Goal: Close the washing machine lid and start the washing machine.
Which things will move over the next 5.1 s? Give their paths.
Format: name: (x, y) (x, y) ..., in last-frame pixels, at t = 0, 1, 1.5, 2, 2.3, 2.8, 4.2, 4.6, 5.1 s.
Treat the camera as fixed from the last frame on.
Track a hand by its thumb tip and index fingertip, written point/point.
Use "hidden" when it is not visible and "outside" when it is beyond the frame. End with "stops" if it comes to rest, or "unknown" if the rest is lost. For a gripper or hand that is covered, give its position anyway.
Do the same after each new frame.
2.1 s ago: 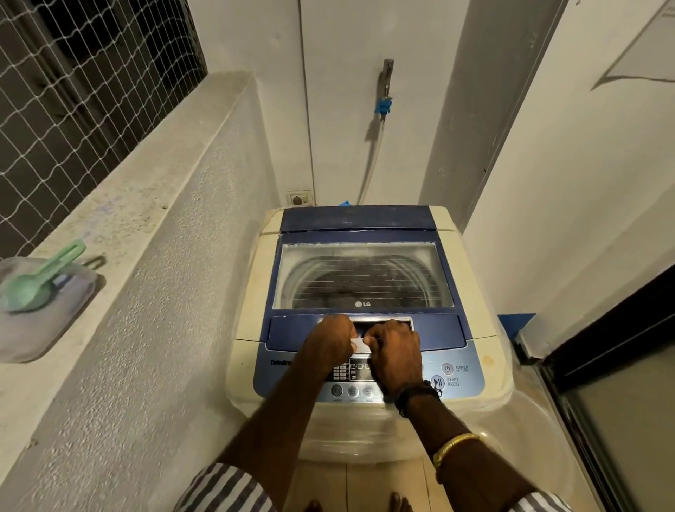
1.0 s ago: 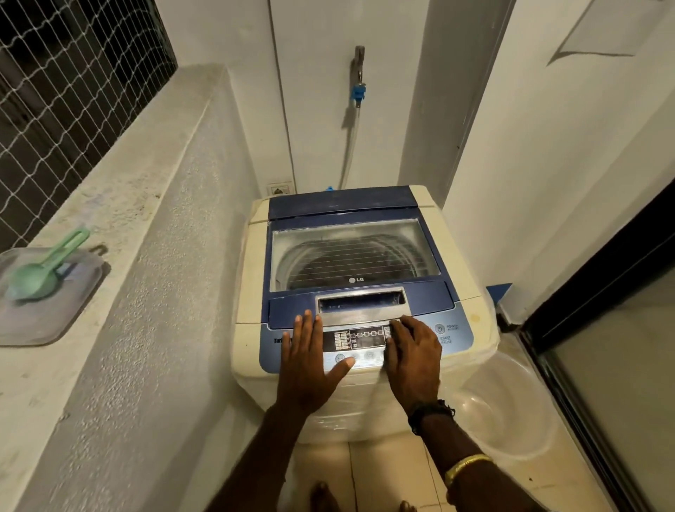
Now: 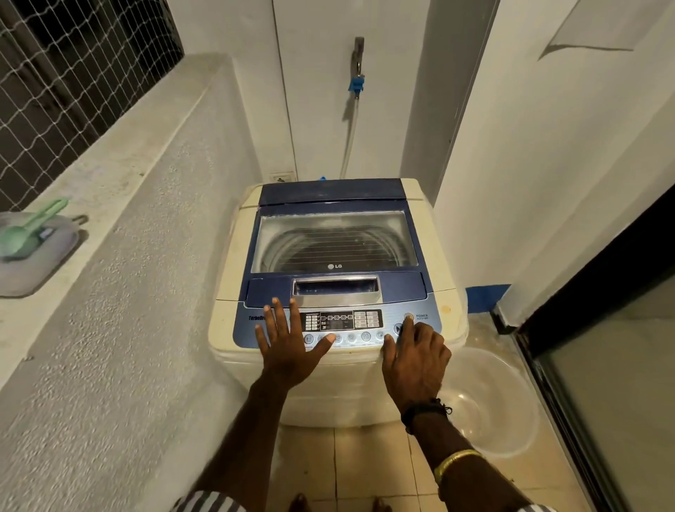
left hand: (332, 335)/(290, 299) (320, 341)/(289, 301) (321, 341)/(290, 301) (318, 341)/(290, 302) (314, 339)/(289, 302) (305, 335)/(286, 302) (321, 337)/(290, 302) stops
right hand: (390, 339)/(411, 323) (380, 336)/(408, 324) (385, 335)/(407, 325) (369, 328)/(388, 318) stops

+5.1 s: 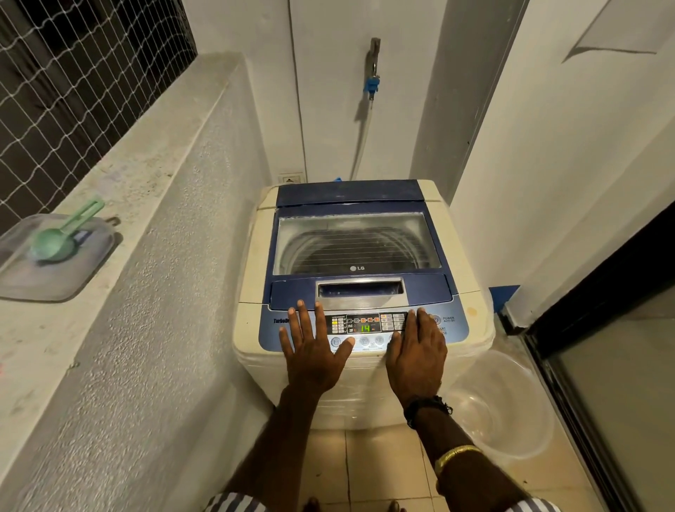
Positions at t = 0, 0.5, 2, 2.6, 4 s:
left hand: (351, 336)/(316, 305) (362, 355)/(315, 304) (363, 355)/(316, 303) (362, 357)/(315, 303) (350, 353)/(315, 303)
right hand: (399, 333)/(415, 316) (415, 333)/(431, 324) (430, 334)/(442, 323) (418, 334)/(422, 316) (411, 329)/(412, 311)

